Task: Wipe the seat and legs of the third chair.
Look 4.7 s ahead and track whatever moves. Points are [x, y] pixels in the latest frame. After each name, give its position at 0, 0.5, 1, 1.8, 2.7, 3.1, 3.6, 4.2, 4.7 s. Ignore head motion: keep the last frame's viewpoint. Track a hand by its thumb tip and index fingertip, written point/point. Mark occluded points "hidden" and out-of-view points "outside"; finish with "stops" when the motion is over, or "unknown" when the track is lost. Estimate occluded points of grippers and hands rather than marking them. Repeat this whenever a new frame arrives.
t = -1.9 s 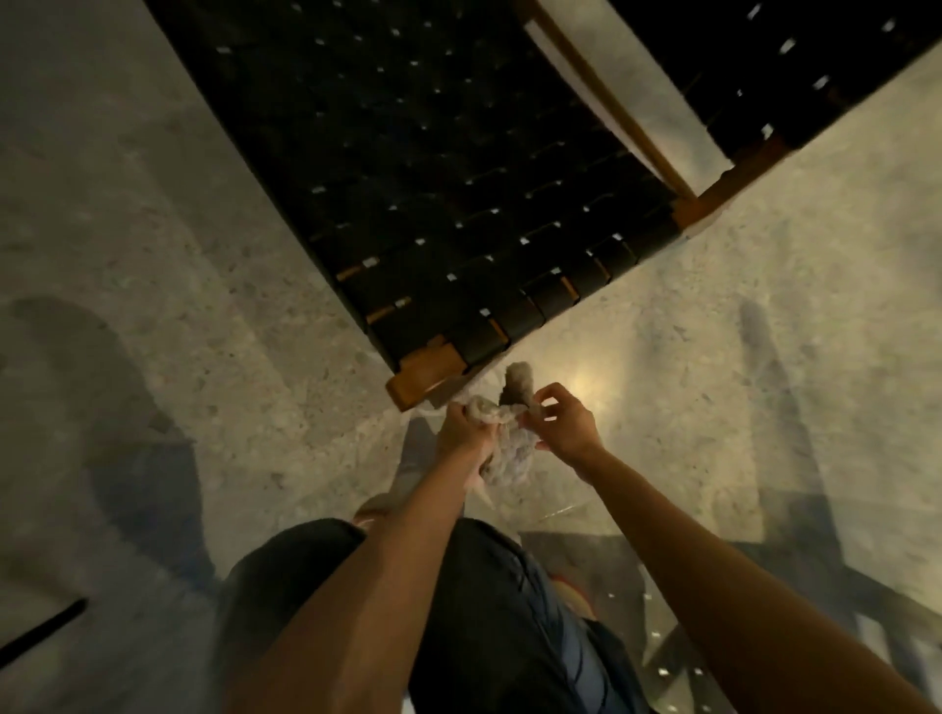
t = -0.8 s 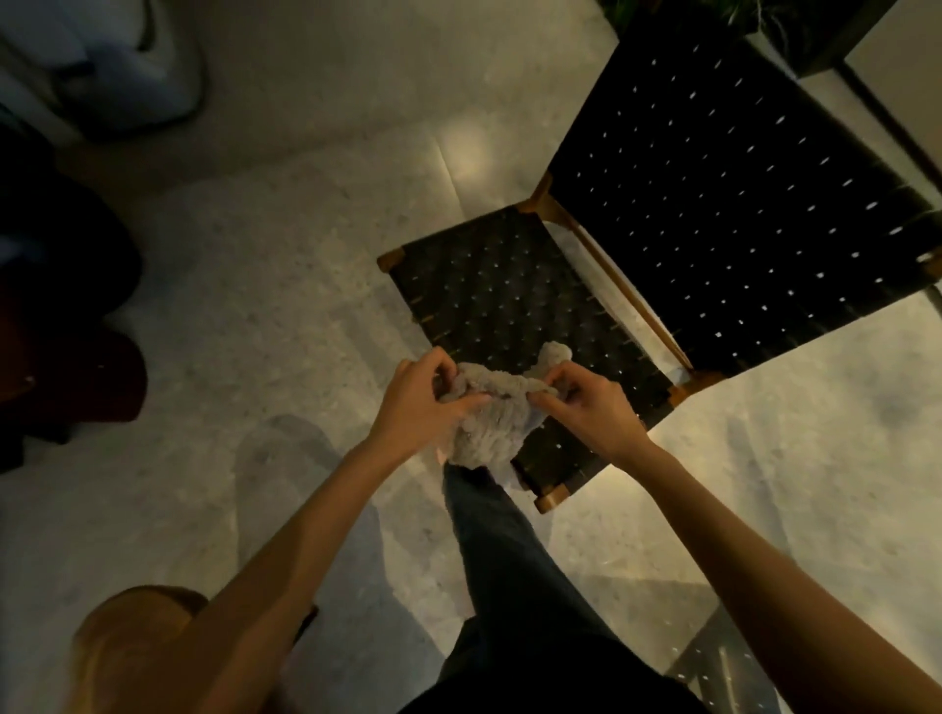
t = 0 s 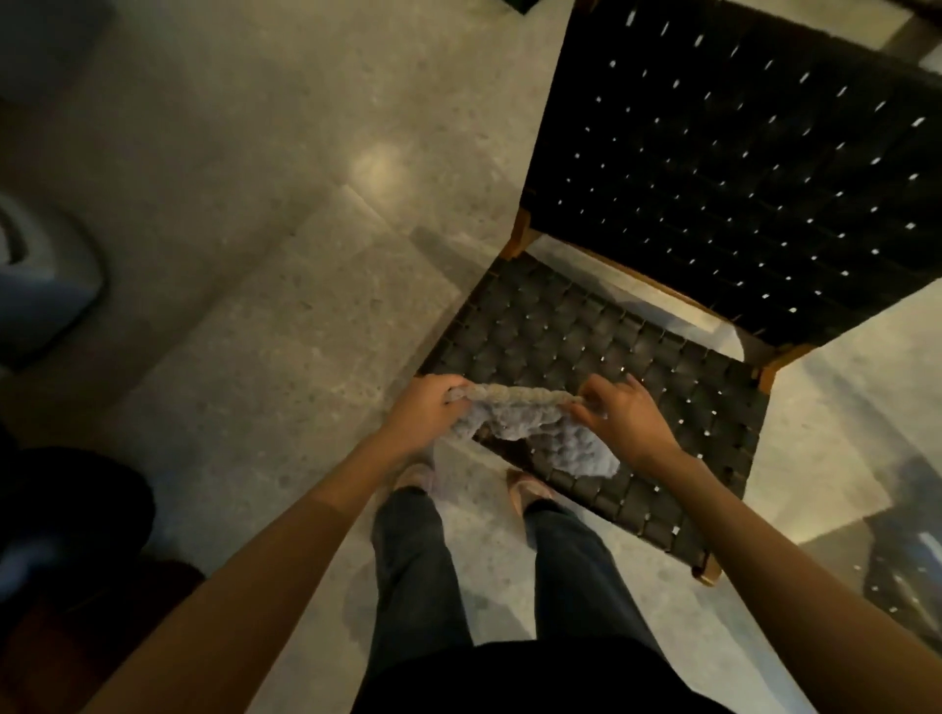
gray fluffy cleaning cloth: [527, 418] [474, 462] [478, 519] [502, 457] [679, 562] [642, 539] [520, 473] [431, 424] [503, 459]
left hand: [467, 398]/[473, 390] [443, 414]/[455, 406] [451, 479]/[465, 472] [491, 454]/[500, 442] [554, 497]/[580, 496] [522, 479]/[548, 477] [456, 436]/[475, 426] [409, 408]/[434, 400] [465, 435]/[481, 423]
right hand: [571, 407]/[581, 407] [522, 475]/[527, 472] [508, 536]/[510, 529] [515, 460]/[515, 456] [676, 555]/[696, 578] [632, 540]/[654, 546] [514, 467]/[524, 476] [425, 431]/[437, 422] [501, 466]/[512, 455]

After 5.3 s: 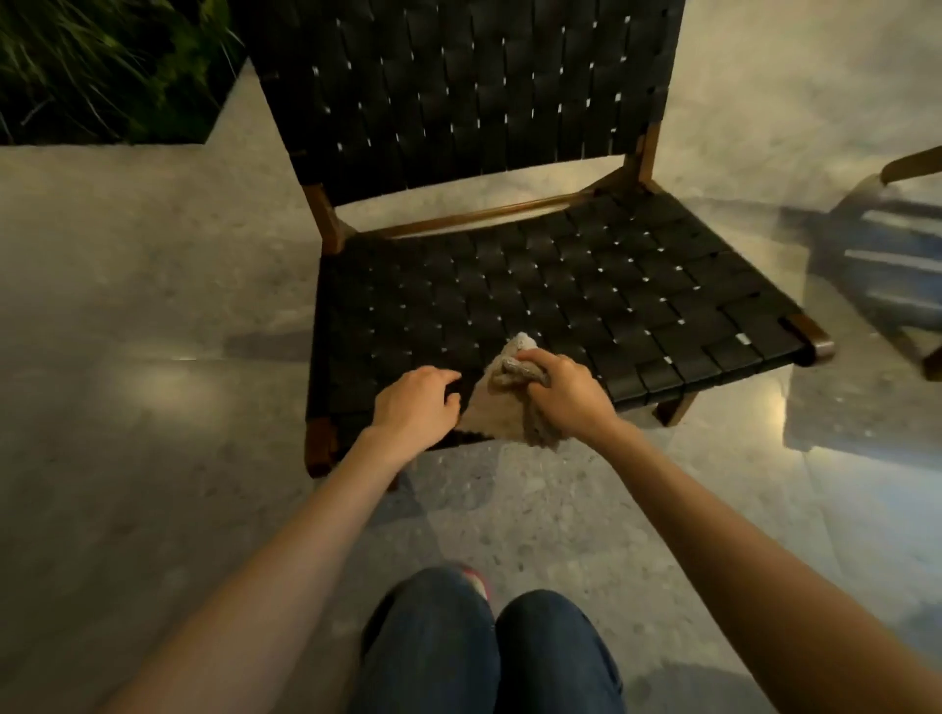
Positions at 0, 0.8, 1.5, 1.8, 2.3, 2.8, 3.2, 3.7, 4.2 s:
gray fluffy cleaning cloth: [508, 395] hidden hidden hidden outside outside outside outside outside

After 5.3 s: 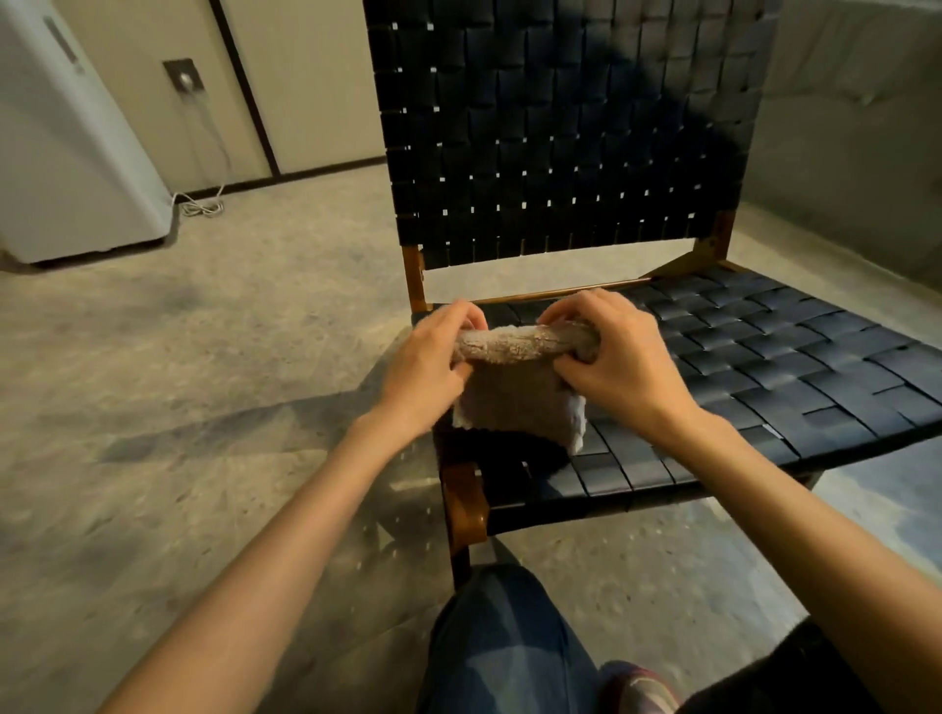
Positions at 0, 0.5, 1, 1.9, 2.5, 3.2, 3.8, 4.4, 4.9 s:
gray fluffy cleaning cloth: [521, 377] [477, 450] [476, 444] [448, 331] [460, 325] [511, 439] [541, 403] [486, 318] [510, 328]
left hand: [469, 357]/[485, 331] [396, 403]/[418, 381] [391, 398]/[405, 372] [436, 358]/[430, 348] [438, 354]/[415, 338] [435, 353]/[429, 343] [459, 354]/[452, 333] [466, 345]/[455, 322] [468, 344]/[458, 326]
right hand: [557, 356]/[543, 321] [439, 478]/[435, 425] [433, 449]/[437, 405] [412, 314]/[413, 300] [450, 314]/[450, 300] [496, 438]/[475, 416] [522, 391]/[519, 371] [472, 304]/[470, 295] [496, 318]/[496, 311]

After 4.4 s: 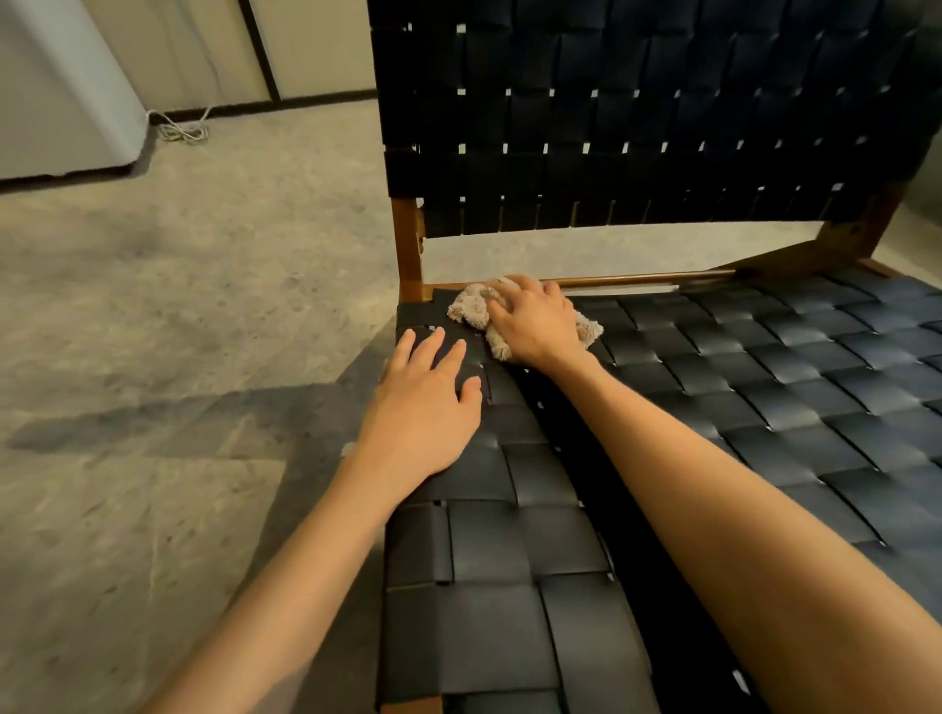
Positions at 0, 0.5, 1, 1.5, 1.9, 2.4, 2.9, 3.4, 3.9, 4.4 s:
gray fluffy cleaning cloth: [508, 318] [542, 338] [618, 512] [657, 591] [684, 591] [682, 479] [578, 333] [613, 316] [690, 442] [880, 574]
left hand: [471, 369]/[458, 327] [474, 369]/[463, 333] [496, 442]/[483, 387] [526, 481]/[517, 423] [524, 478]/[518, 420] [554, 459]/[532, 406] [581, 443]/[549, 387] [580, 443]/[551, 385] [576, 433]/[551, 382] [641, 435]/[592, 388]
right hand: [489, 296]/[487, 280] [522, 322]/[523, 308] [591, 487]/[596, 512] [617, 562]/[609, 533] [645, 580]/[626, 505] [659, 462]/[647, 420] [563, 324]/[561, 303] [600, 300]/[603, 288] [673, 438]/[646, 401] [844, 572]/[803, 505]

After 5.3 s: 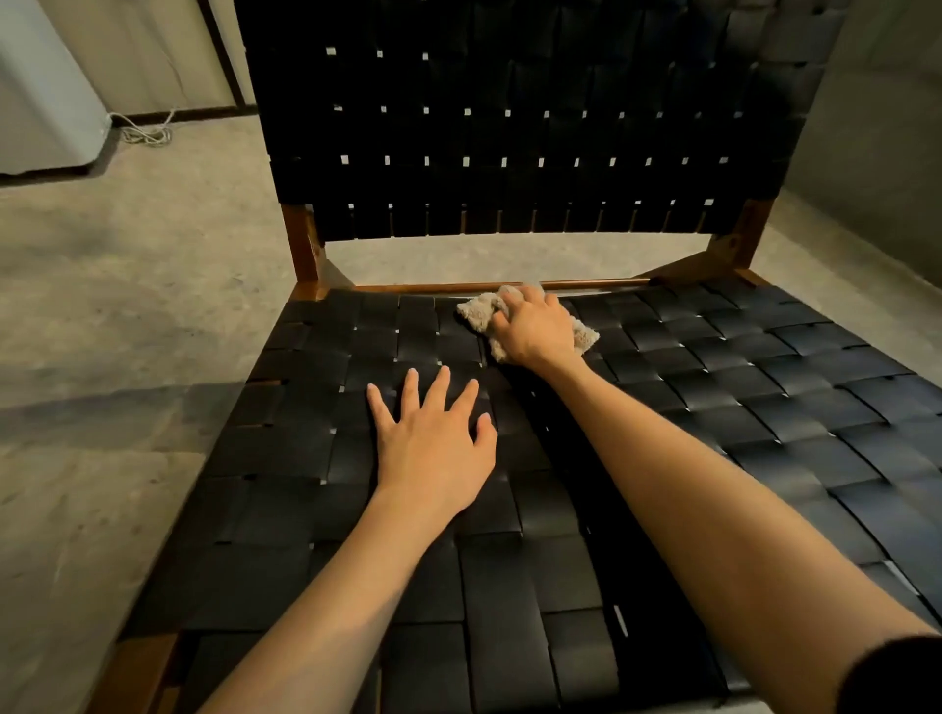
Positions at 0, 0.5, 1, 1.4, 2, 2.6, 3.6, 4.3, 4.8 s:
gray fluffy cleaning cloth: [515, 321] [552, 327] [655, 523] [762, 540] [609, 329] [627, 310] [857, 493] [675, 321] [689, 305]
left hand: [486, 409]/[475, 366] [488, 410]/[477, 368] [486, 413]/[473, 377] [584, 427]/[563, 383] [577, 406]/[568, 366] [576, 408]/[569, 366] [665, 420]/[655, 384] [658, 412]/[646, 370] [659, 408]/[650, 366]
right hand: [496, 311]/[503, 296] [529, 326]/[533, 315] [619, 520]/[604, 479] [720, 528]/[693, 470] [585, 327]/[587, 310] [610, 296]/[619, 294] [814, 466]/[805, 431] [651, 312]/[656, 305] [671, 291]/[681, 288]

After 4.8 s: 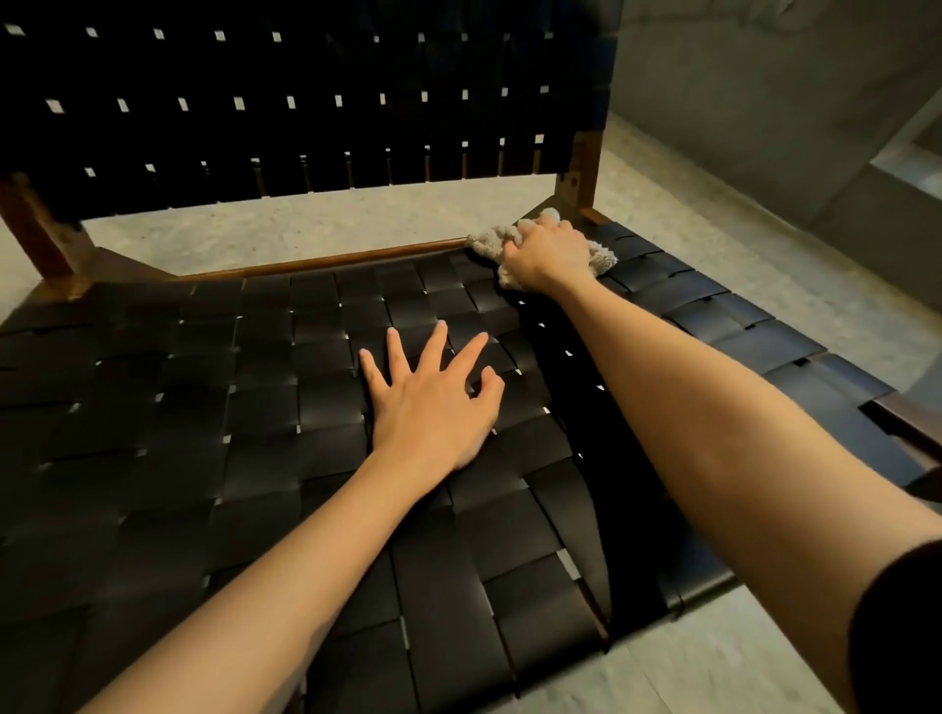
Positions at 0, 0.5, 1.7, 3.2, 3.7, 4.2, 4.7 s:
gray fluffy cleaning cloth: [533, 250] [683, 389] [599, 240] [449, 280] [563, 246] [539, 314] [553, 341]
left hand: [489, 365]/[481, 321] [494, 367]/[478, 328] [528, 336]/[527, 297] [411, 358]/[407, 319] [410, 358]/[403, 313] [405, 362]/[395, 319] [403, 392]/[402, 349]
right hand: [510, 238]/[524, 234] [645, 378]/[640, 378] [574, 225]/[577, 218] [412, 277]/[414, 260] [529, 246]/[540, 236] [506, 323]/[509, 304] [516, 362]/[512, 332]

